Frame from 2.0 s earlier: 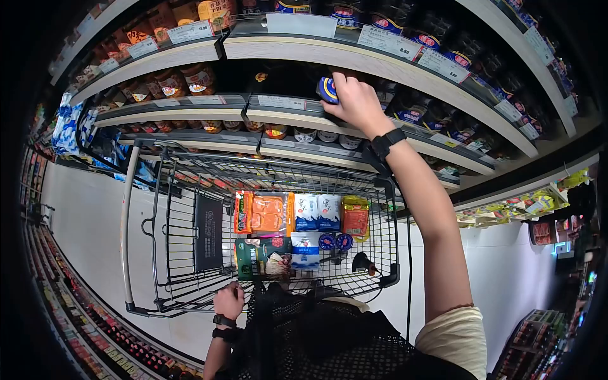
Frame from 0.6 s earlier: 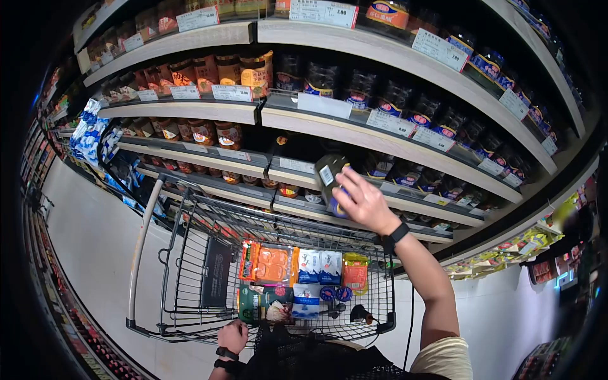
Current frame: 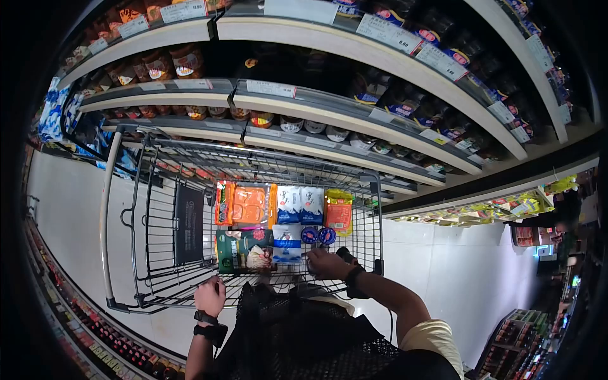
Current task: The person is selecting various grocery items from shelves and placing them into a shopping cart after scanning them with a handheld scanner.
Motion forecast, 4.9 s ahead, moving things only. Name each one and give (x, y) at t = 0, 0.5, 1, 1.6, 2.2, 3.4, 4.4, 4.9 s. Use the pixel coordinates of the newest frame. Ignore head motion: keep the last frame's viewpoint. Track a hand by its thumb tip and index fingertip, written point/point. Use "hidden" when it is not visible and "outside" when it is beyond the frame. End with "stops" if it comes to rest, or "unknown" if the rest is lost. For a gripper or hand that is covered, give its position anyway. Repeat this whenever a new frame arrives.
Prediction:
right hand: (316, 265)/(312, 251) (322, 267)/(312, 257) (324, 265)/(320, 244) (308, 261)/(308, 247) (304, 255)/(312, 253) (347, 91)/(362, 73) (359, 70)/(386, 62) (354, 85)/(386, 88)

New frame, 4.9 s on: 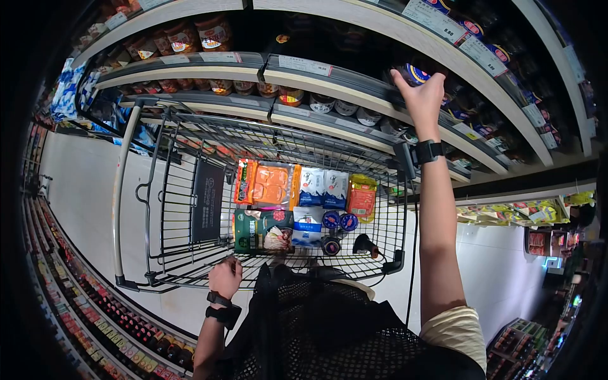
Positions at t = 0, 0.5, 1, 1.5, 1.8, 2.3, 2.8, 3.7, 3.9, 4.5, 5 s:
dark sauce jar with blue label: (415, 76) (409, 99) (357, 233) (351, 243) (347, 242) (345, 243) (346, 242) (348, 234) stops
left hand: (238, 261)/(235, 262) (238, 262)/(236, 263) (236, 262)/(235, 262) (236, 262)/(234, 264) (236, 262)/(234, 263) (238, 260)/(237, 262) (238, 261)/(237, 263) (242, 254)/(238, 256) (247, 255)/(242, 255) (256, 260)/(249, 260) (255, 262)/(247, 260)
right hand: (394, 71)/(425, 77) (392, 115)/(433, 102) (355, 243)/(358, 216) (344, 244)/(363, 230) (343, 249)/(363, 236) (344, 240)/(356, 229) (346, 238)/(357, 231) (399, 213)/(399, 215) (406, 210)/(406, 213) (408, 209)/(410, 210) (409, 211)/(410, 210)

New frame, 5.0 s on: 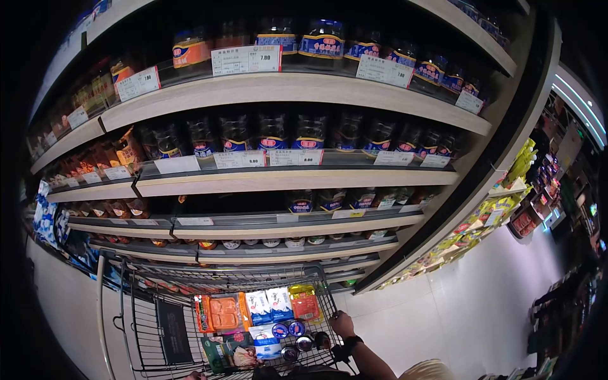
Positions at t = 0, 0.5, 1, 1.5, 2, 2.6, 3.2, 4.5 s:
left hand: (203, 377)/(199, 376) outside outside outside unknown
right hand: (330, 317)/(333, 314) (326, 324)/(330, 322) (327, 325)/(330, 324) (327, 327)/(330, 329) unknown

